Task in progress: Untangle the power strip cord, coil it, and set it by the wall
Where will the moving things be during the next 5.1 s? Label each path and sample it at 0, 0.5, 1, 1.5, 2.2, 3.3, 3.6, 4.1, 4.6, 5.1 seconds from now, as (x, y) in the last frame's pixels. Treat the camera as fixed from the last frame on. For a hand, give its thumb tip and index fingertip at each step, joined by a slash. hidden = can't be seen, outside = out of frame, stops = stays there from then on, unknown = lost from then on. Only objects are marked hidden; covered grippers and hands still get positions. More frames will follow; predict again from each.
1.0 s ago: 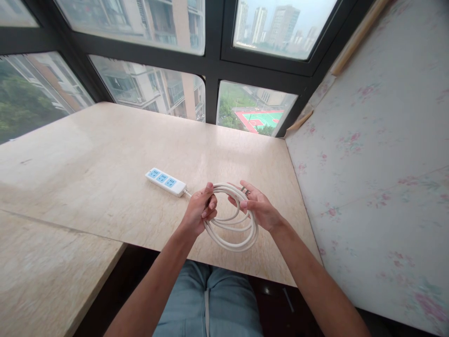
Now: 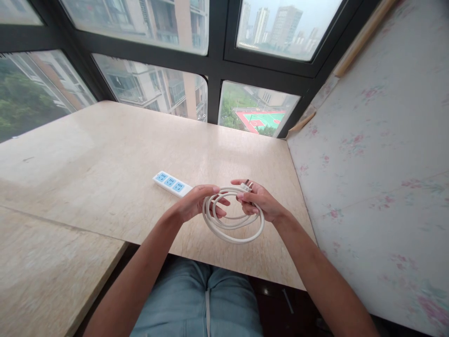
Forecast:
white power strip with cord: (173, 185) (172, 182) (178, 185) (182, 188) (183, 191) (178, 189) (180, 189) (202, 195) (248, 202) (267, 194)
left hand: (219, 191)/(226, 199) (223, 178)/(224, 187) (205, 185)/(211, 176) (201, 189)/(203, 175) (207, 189)/(216, 189) (194, 193)/(202, 209) (203, 200)/(209, 199) (220, 198)/(215, 184) (257, 208)/(256, 201) (275, 198)/(274, 190)
right hand: (238, 197)/(235, 184) (233, 195)/(226, 186) (236, 190)/(235, 191) (234, 175)/(236, 179) (237, 171)/(239, 176) (229, 185)/(229, 180) (230, 180)/(233, 176) (243, 187)/(244, 184) (258, 183)/(268, 176) (261, 175)/(269, 168)

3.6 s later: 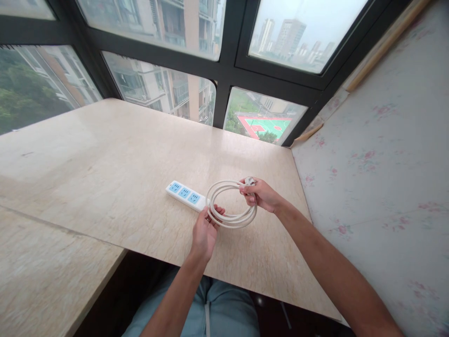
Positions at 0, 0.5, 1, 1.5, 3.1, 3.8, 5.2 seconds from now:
white power strip with cord: (187, 196) (208, 203) (252, 212) (270, 205) (292, 187) (299, 194) (301, 188)
left hand: (208, 207)/(215, 207) (228, 207)/(223, 192) (263, 218)/(262, 211) (281, 208)/(279, 200) (286, 188)/(293, 183) (279, 181)/(278, 181) (270, 179)/(270, 177)
right hand: (239, 190)/(241, 185) (251, 197)/(252, 193) (264, 192)/(274, 185) (266, 184)/(274, 176) (288, 173)/(289, 167) (299, 196)/(299, 190) (293, 197)/(295, 190)

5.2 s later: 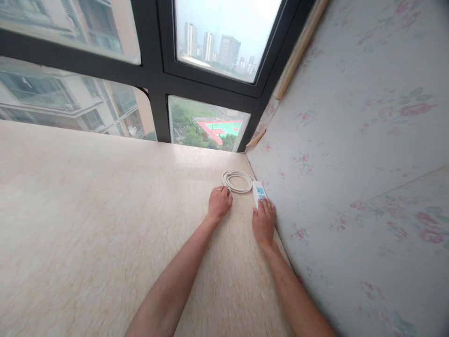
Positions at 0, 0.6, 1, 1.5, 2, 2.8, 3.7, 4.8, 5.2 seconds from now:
left hand: (231, 194)/(230, 192) (220, 213)/(221, 203) (175, 241)/(181, 234) (155, 262)/(163, 257) (157, 268)/(166, 262) stops
right hand: (256, 209)/(256, 200) (254, 213)/(247, 211) (247, 224)/(240, 223) (201, 267)/(192, 270) (202, 270)/(193, 275) stops

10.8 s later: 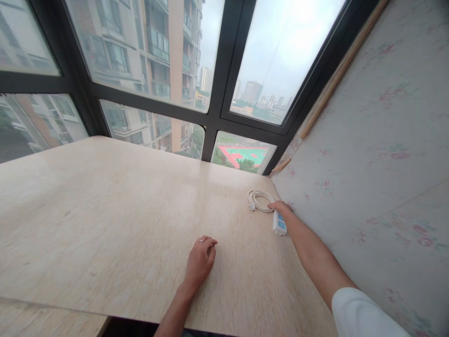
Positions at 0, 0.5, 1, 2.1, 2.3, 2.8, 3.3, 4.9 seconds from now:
white power strip with cord: (279, 221) (273, 224) (260, 229) (236, 269) (229, 266) (213, 280) (254, 260) (262, 277)
left hand: (211, 246)/(218, 245) (211, 245)/(217, 245) (211, 243)/(214, 240) (184, 235)/(194, 245) (168, 241)/(182, 255) (153, 239)/(159, 251) (104, 235)/(114, 243) (157, 245)/(147, 237)

